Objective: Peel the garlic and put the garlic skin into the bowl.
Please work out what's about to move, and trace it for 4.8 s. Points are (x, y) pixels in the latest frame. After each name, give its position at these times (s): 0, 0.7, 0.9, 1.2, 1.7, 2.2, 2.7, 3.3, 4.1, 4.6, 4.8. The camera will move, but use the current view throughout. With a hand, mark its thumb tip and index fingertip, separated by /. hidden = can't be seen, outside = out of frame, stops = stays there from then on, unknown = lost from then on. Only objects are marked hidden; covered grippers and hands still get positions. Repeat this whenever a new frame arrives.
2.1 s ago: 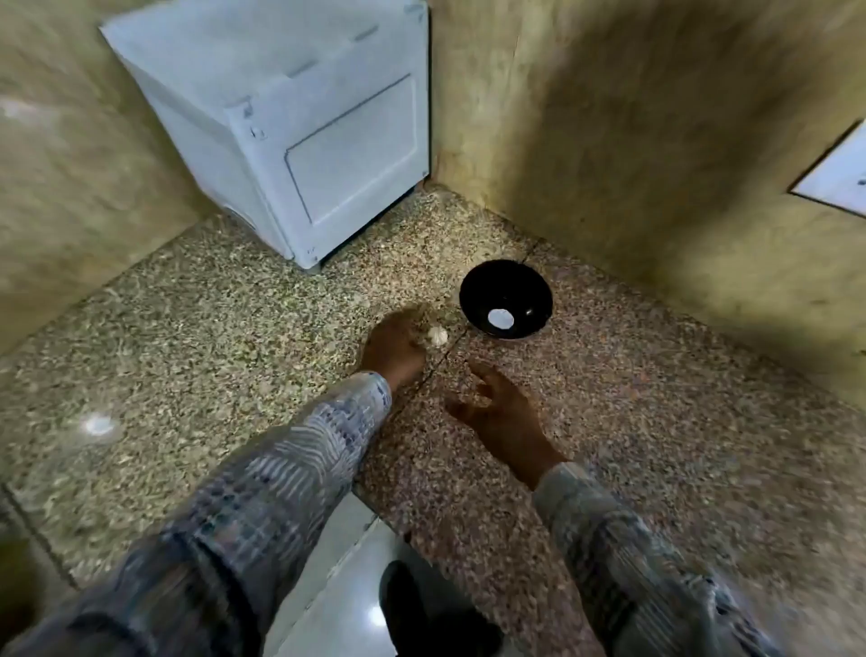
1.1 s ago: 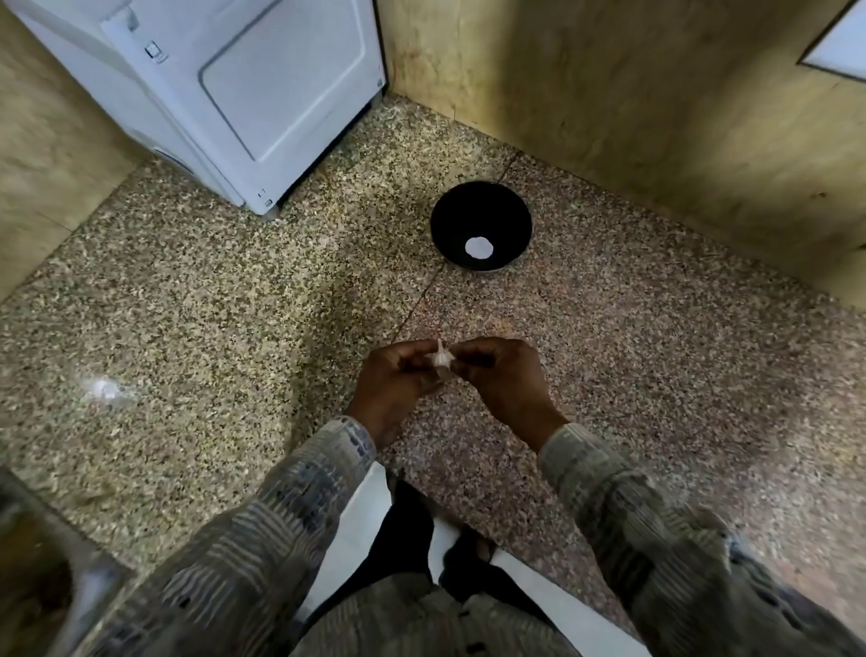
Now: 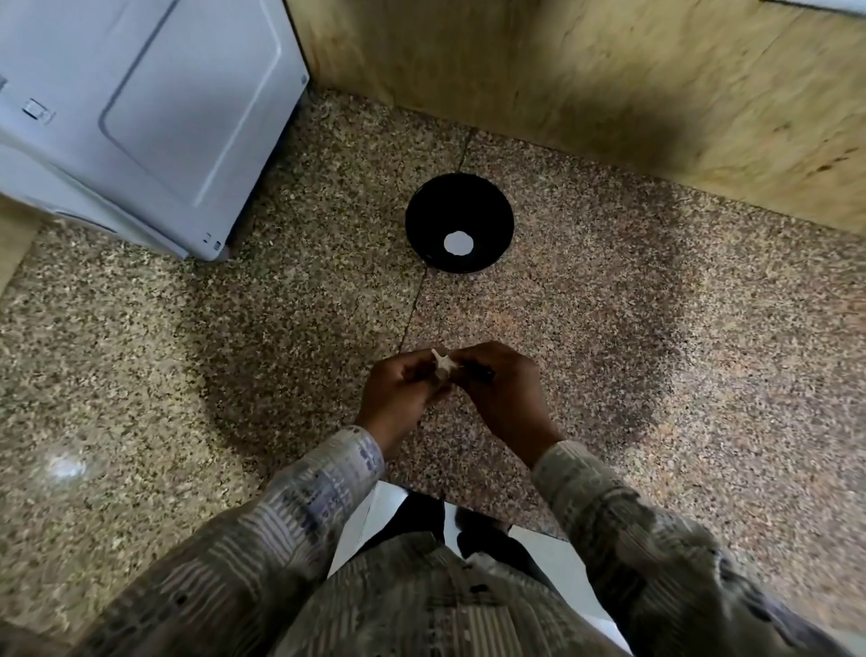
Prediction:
white garlic bulb: (444, 366) (444, 367) (416, 348) (408, 333) (400, 333) stops
garlic clove: hidden hidden (470, 370) (467, 366) (457, 373) (467, 376) (471, 378) (468, 378) (472, 373) (508, 381) (519, 389)
left hand: (447, 374)/(454, 357) (452, 375)/(455, 362) (423, 360)/(420, 340) (421, 352)/(408, 320) (461, 381)/(457, 369) (419, 382)/(412, 368) (462, 377)/(464, 377) (460, 383)/(457, 379) (465, 378)/(469, 372) (504, 391)/(513, 392) (517, 400)/(524, 400)
right hand: (455, 373)/(451, 355) (464, 374)/(461, 361) (472, 378)/(467, 369) (468, 376)/(467, 367) (454, 387)/(457, 379) (473, 384)/(470, 372) (481, 373)/(482, 376) (480, 376)/(484, 380) (480, 383)/(478, 379) (527, 397)/(522, 388) (538, 398)/(535, 392)

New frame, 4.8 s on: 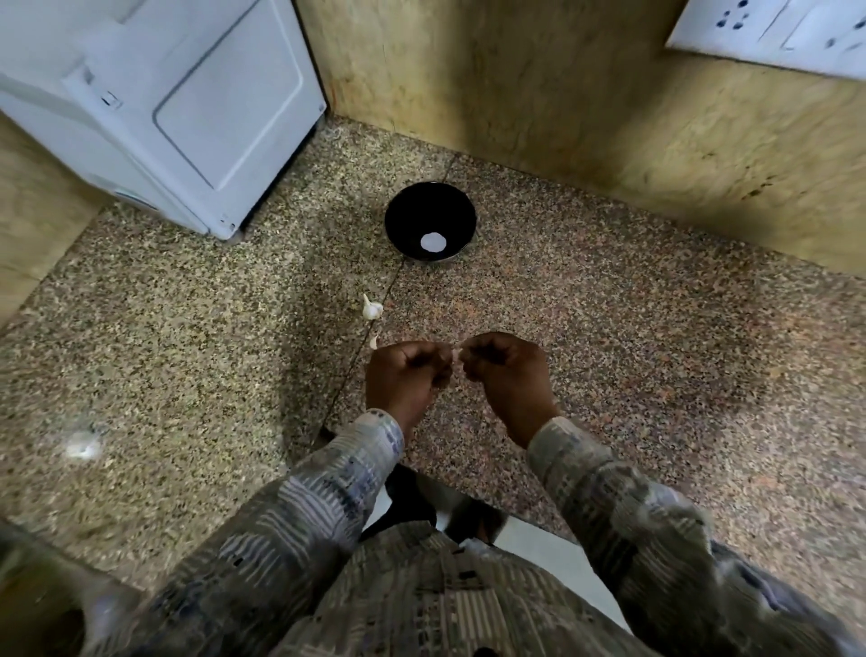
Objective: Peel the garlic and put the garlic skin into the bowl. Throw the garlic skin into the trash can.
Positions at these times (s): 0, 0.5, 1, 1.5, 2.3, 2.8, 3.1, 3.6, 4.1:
garlic clove: (457, 352) (476, 363) (469, 378) (438, 368) (433, 325) stops
papery garlic skin scraps: hidden hidden hidden hidden (454, 354) (428, 394) (408, 426) (371, 483) outside
left hand: (449, 355)/(452, 353) (474, 382)/(473, 378) (458, 383)/(461, 378) (425, 370)/(434, 366) (416, 328)/(426, 335) (376, 390)/(393, 402) (387, 441)/(408, 451) (298, 536)/(322, 523) outside
right hand: (469, 357)/(467, 352) (488, 374)/(486, 370) (479, 391)/(475, 386) (448, 370)/(444, 369) (450, 361)/(451, 353) (419, 361)/(412, 356) (437, 413)/(441, 419) (379, 494)/(369, 490) outside

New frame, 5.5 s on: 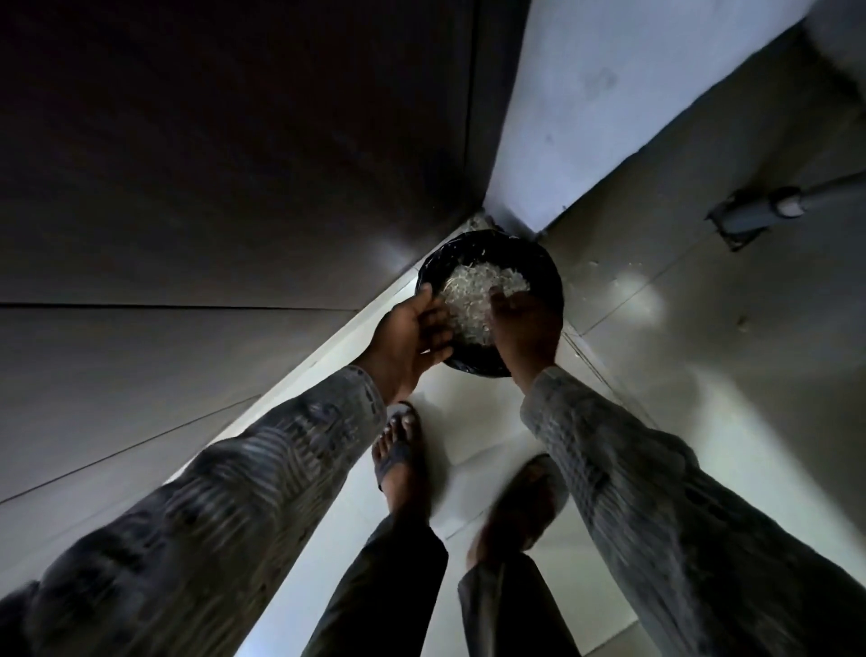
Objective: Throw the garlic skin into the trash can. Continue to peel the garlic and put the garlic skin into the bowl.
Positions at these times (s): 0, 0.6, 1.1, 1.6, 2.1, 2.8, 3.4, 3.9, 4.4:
left hand: (433, 290)/(453, 308) (434, 310)/(444, 259) unknown
right hand: (494, 296)/(502, 313) (510, 385)/(530, 261) unknown

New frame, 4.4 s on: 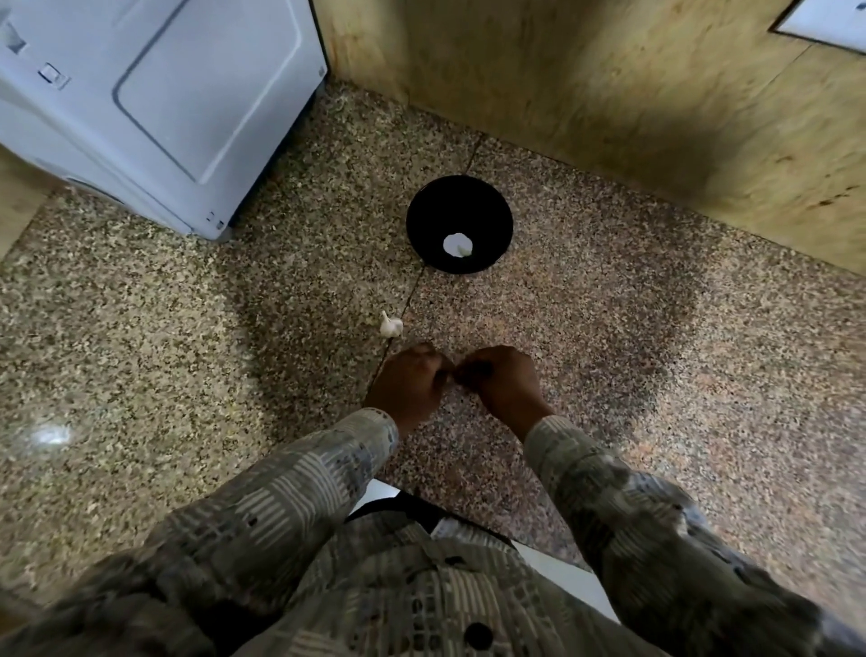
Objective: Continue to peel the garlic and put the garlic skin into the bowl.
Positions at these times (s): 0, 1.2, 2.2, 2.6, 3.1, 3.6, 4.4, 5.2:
garlic clove: (451, 373) (453, 371) (458, 370) (463, 380) (460, 384) (457, 389) (418, 349) (418, 349)
left hand: (443, 373)/(446, 371) (439, 372)/(444, 371) (453, 375)/(456, 375) (454, 382)/(456, 388) (448, 391)/(453, 394) (440, 396)/(444, 400) (417, 435)/(437, 426) (437, 499)/(459, 518)
right hand: (459, 372)/(459, 374) (465, 365)/(463, 370) (469, 377)/(463, 372) (473, 381)/(468, 380) (474, 386)/(469, 389) (470, 393)/(466, 391) (487, 372)/(480, 377) (478, 452)/(473, 454)

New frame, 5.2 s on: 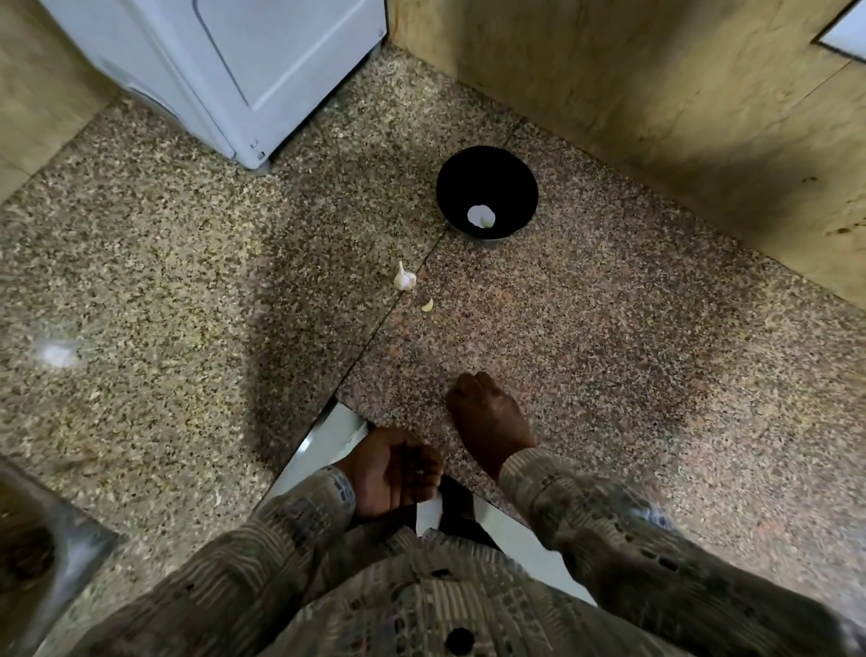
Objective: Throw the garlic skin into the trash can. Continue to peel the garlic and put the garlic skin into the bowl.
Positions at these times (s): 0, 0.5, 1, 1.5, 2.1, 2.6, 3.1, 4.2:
left hand: (421, 444)/(438, 463) (375, 489)/(397, 496) outside outside outside outside outside outside
right hand: (467, 409)/(462, 411) (441, 453)/(435, 445) outside outside outside outside outside outside/(144, 642)

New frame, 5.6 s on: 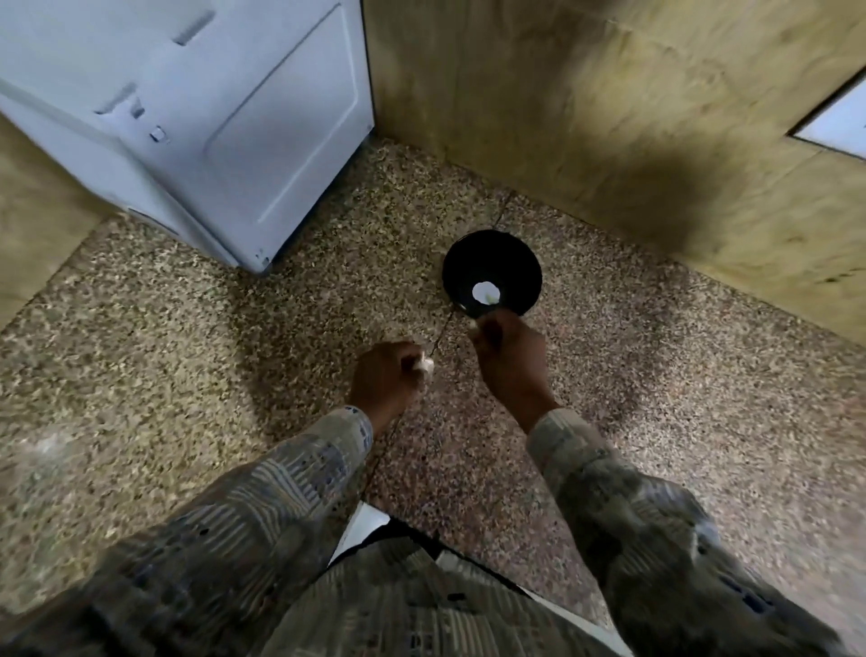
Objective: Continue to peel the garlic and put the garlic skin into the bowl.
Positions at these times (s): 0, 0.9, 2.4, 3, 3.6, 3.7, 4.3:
white garlic bulb: (424, 364) (456, 391) (430, 386) (410, 386) (401, 389) stops
garlic clove: (474, 325) (462, 297) stops
garlic clove: hidden hidden (459, 401) (465, 409) (463, 421) (465, 421) (471, 422)
left hand: (424, 371)/(423, 361) (458, 397)/(459, 387) (438, 382)/(432, 379) (416, 388)/(413, 376) (459, 426)/(471, 407) (462, 421)/(474, 414) (461, 424)/(468, 417)
right hand: (479, 329)/(483, 329) (470, 398)/(466, 391) (463, 414)/(462, 405) (467, 422)/(466, 408) (477, 418)/(476, 421) (474, 416)/(470, 424) (476, 429)/(478, 425)

